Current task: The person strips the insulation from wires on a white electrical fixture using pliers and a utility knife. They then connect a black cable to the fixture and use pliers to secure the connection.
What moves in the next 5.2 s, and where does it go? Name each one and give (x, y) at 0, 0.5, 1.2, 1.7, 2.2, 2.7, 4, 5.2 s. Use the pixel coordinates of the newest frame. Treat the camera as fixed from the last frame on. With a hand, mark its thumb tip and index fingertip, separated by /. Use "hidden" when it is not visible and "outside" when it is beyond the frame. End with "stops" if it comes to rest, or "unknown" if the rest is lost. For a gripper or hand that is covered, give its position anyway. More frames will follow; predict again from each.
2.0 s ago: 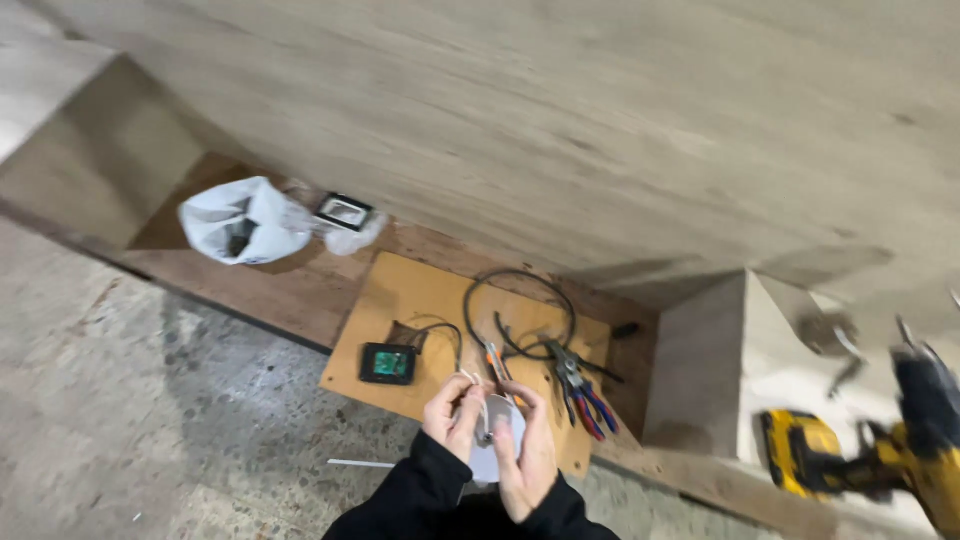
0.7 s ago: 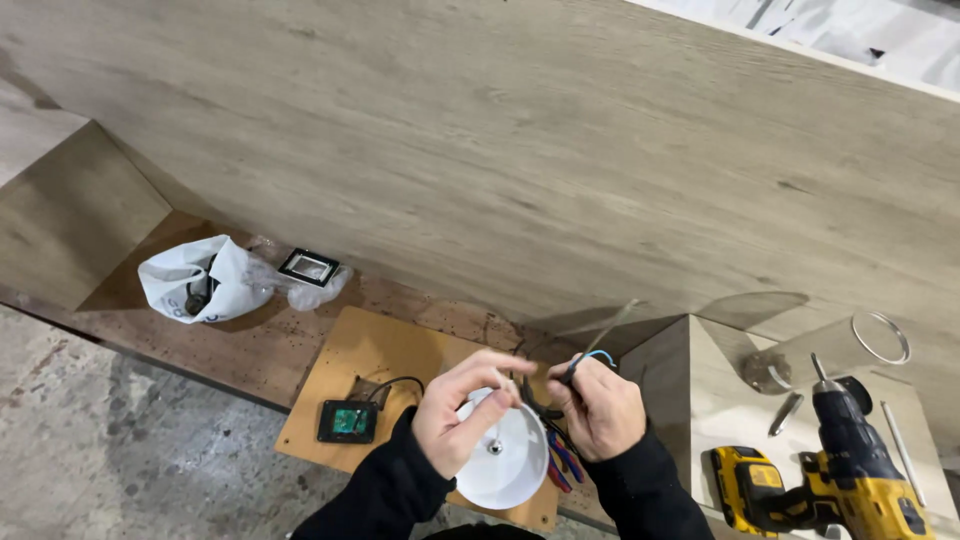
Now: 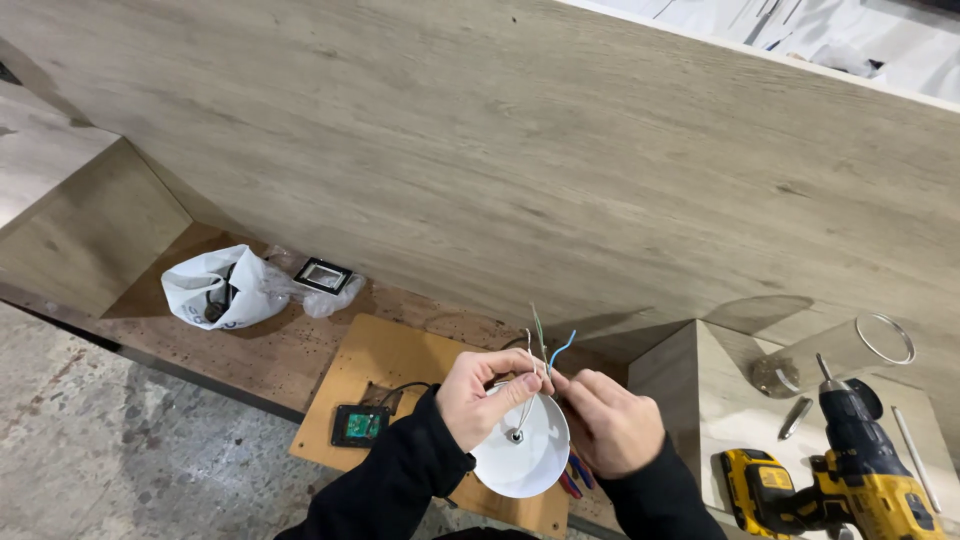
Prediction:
white lamp fixture with wires: (519, 441) (521, 449) (522, 460) (518, 464) (519, 461) (523, 461) (512, 454) (500, 454)
looped black cable with stripped colored wires: (550, 375) (555, 378) (569, 391) (571, 408) (569, 411) (578, 411) (556, 417) (545, 423)
left hand: (538, 382)/(546, 392) (549, 399)/(553, 405) (557, 415)/(557, 424) (544, 414)/(549, 423) (542, 413)/(541, 423) (546, 409)/(550, 419) (535, 404)/(545, 405) (523, 402)/(531, 407)
right hand: (563, 413)/(560, 386) (564, 381)/(556, 370) (572, 383)/(570, 387) (596, 370)/(593, 377) (602, 370)/(599, 378) (607, 371)/(606, 375) (564, 415)/(552, 405) (553, 411)/(561, 405)

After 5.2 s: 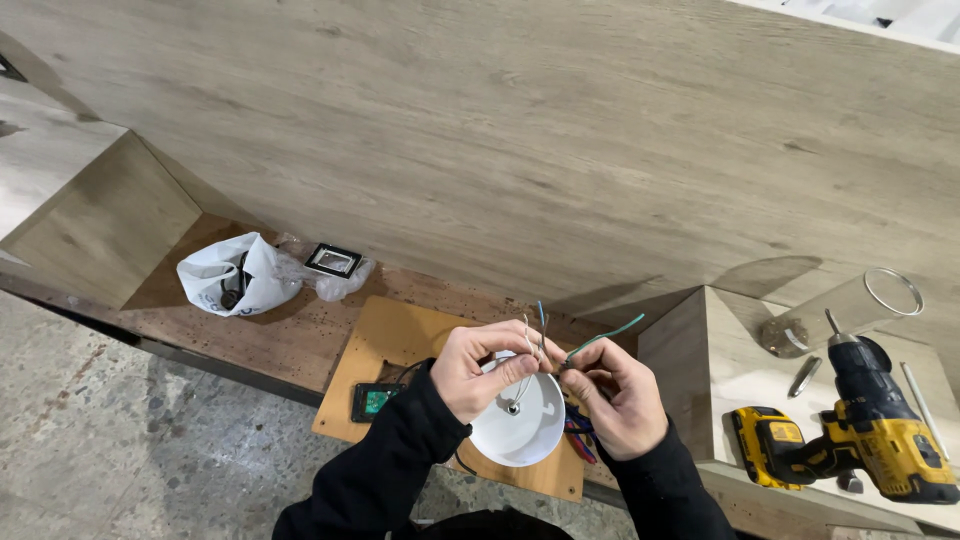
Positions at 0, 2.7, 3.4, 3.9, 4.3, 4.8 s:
white lamp fixture with wires: (516, 414) (42, 488) outside outside outside (136, 383)
looped black cable with stripped colored wires: (561, 368) hidden (515, 362) stops
plain black cable length: hidden hidden (309, 318) (277, 245) (189, 245) (158, 338)
left hand: (536, 364)/(544, 369) (47, 450)/(62, 445) outside outside (1, 290)/(2, 300) (174, 354)/(177, 359)

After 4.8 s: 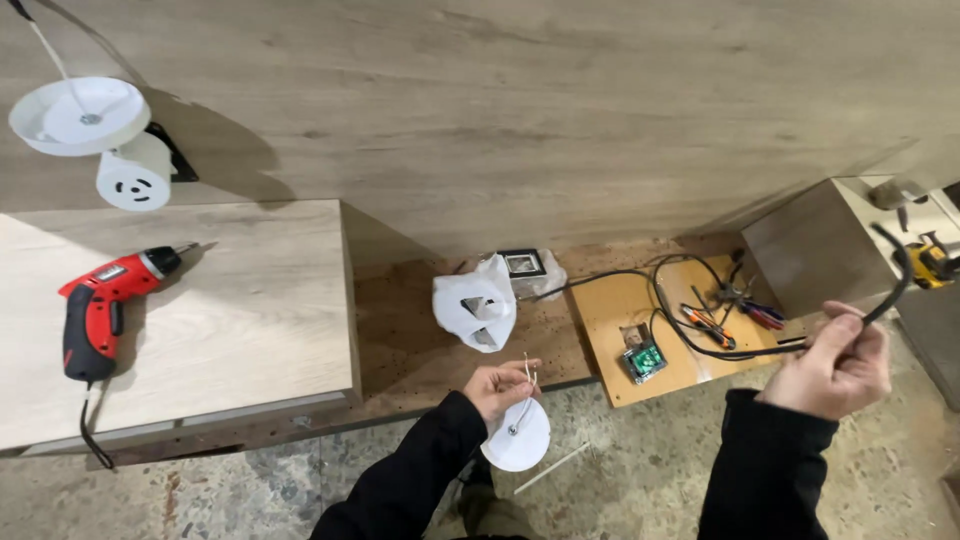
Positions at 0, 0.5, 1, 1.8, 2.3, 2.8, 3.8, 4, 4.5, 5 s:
white lamp fixture with wires: (514, 434) (577, 437) (667, 427) (729, 407) (753, 339) (775, 346) (837, 350) (809, 352) (804, 354) (795, 340)
plain black cable length: (765, 351) (844, 417) (797, 518) (835, 494) (865, 404) (882, 294) (811, 292) (813, 283) (830, 268) (816, 286)
left hand: (530, 392)/(534, 395) (591, 394)/(594, 399) (681, 386)/(686, 391) (748, 372)/(750, 377) (766, 304)/(765, 306) (771, 307)/(772, 310) (816, 304)/(821, 307) (788, 303)/(792, 307) (802, 311)/(800, 313) (795, 301)/(792, 305)
right hand: (842, 318)/(816, 315) outside/(931, 390) outside/(945, 484) outside (925, 355)/(903, 353) (891, 284)/(864, 287) (806, 301)/(805, 295) (831, 275)/(834, 267) (847, 266)/(852, 250) (745, 314)/(751, 302)

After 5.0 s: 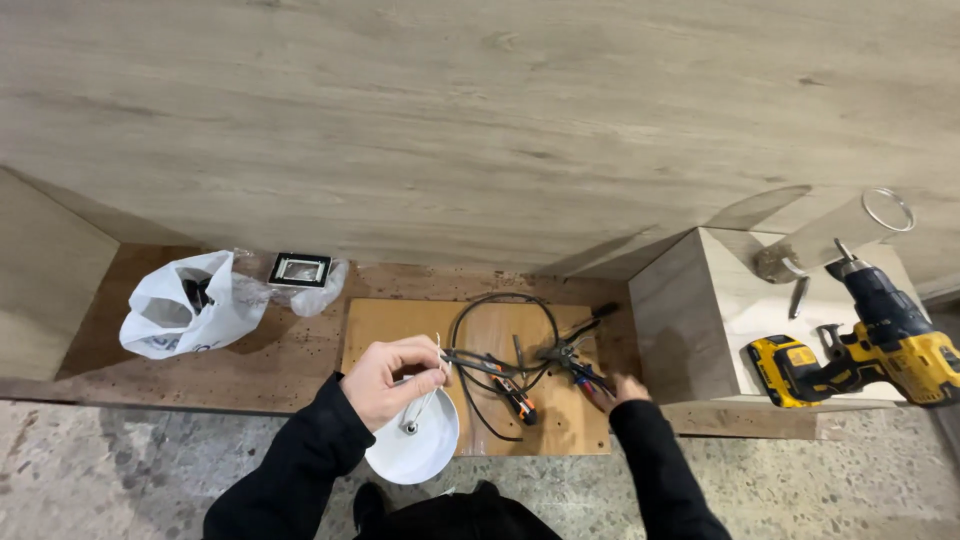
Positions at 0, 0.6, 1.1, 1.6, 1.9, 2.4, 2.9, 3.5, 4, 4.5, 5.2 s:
white lamp fixture with wires: (410, 434) (415, 430) (454, 438) (474, 441) (480, 429) (464, 407) (431, 425) (423, 428) (423, 427) (419, 437) (416, 447)
plain black cable length: (487, 368) (483, 339) (522, 362) (539, 364) (540, 350) (525, 323) (473, 332) (474, 321) (475, 327) (480, 340) (476, 354)
red and blue handled pliers: (588, 378) (588, 378) (588, 378) (608, 380) (629, 419) (565, 422) (512, 375) (505, 368) (502, 367) (511, 376) (508, 386)
left hand: (439, 380)/(442, 385) (420, 372)/(427, 377) (462, 382)/(469, 384) (485, 386)/(492, 389) (488, 374)/(496, 376) (475, 342)/(481, 347) (448, 361)/(452, 359) (447, 370)/(444, 369) (453, 375)/(450, 376) (450, 387)/(449, 388) (451, 402)/(453, 395)
right hand: (593, 390)/(611, 377) (514, 404)/(528, 379) (574, 395)/(590, 372) (593, 399)/(616, 387) (624, 425)/(626, 429) (570, 447)/(530, 399) (515, 408)/(488, 379) (505, 385)/(495, 393) (500, 391)/(481, 359) (508, 401)/(486, 353) (522, 423)/(490, 366)

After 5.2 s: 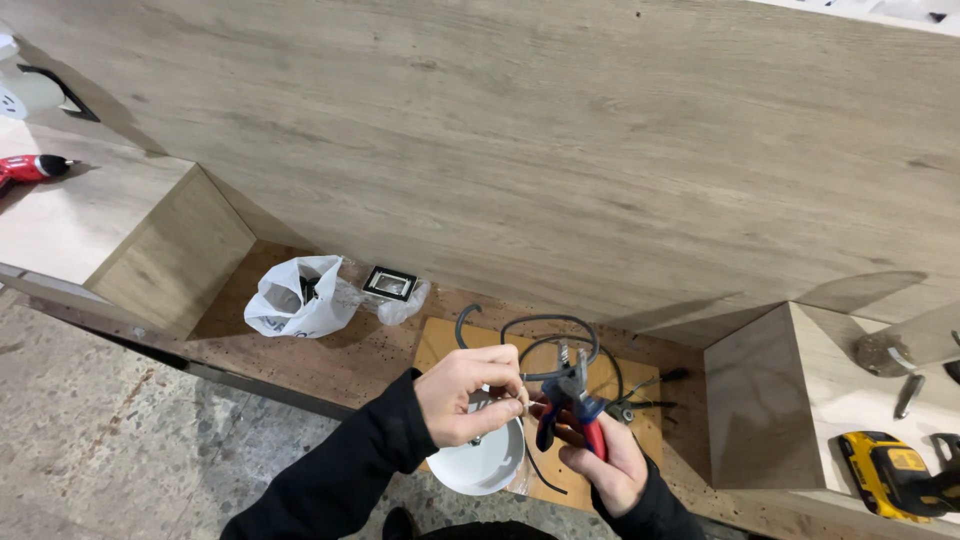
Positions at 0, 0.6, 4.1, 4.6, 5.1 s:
white lamp fixture with wires: (475, 447) (478, 476) outside outside outside
plain black cable length: (543, 374) (553, 372) outside outside outside
red and blue handled pliers: (570, 403) (561, 413) hidden outside outside
left hand: (514, 412)/(515, 408) (513, 422)/(514, 416) outside outside outside

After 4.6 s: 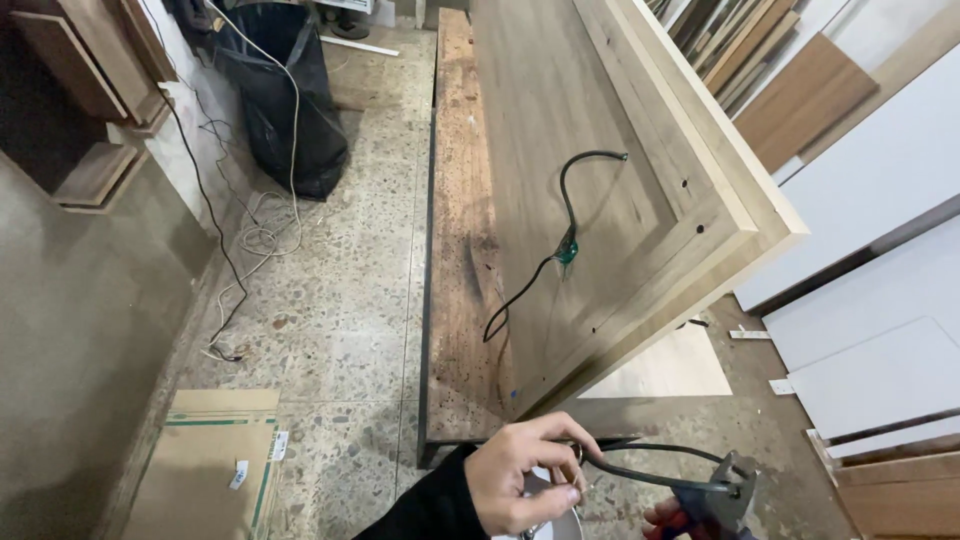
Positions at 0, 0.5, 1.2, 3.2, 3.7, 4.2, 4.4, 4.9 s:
white lamp fixture with wires: (543, 522) (530, 524) (540, 516) hidden (788, 143) (650, 78) (590, 74) (576, 108)
plain black cable length: (667, 480) (684, 478) (688, 477) hidden (799, 114) (637, 44) (573, 41) (547, 84)
red and blue handled pliers: (717, 509) (709, 513) (709, 502) hidden hidden (672, 134) (630, 124) (524, 114)
left hand: (569, 498)/(573, 500) (564, 480)/(571, 486) (572, 481)/(575, 485) (857, 224)/(849, 233) (786, 133)/(784, 135) (636, 58)/(635, 59) (576, 51)/(573, 56) (556, 96)/(555, 100)
right hand: (689, 499)/(668, 512) (688, 524)/(671, 512) (703, 498)/(660, 500) unknown

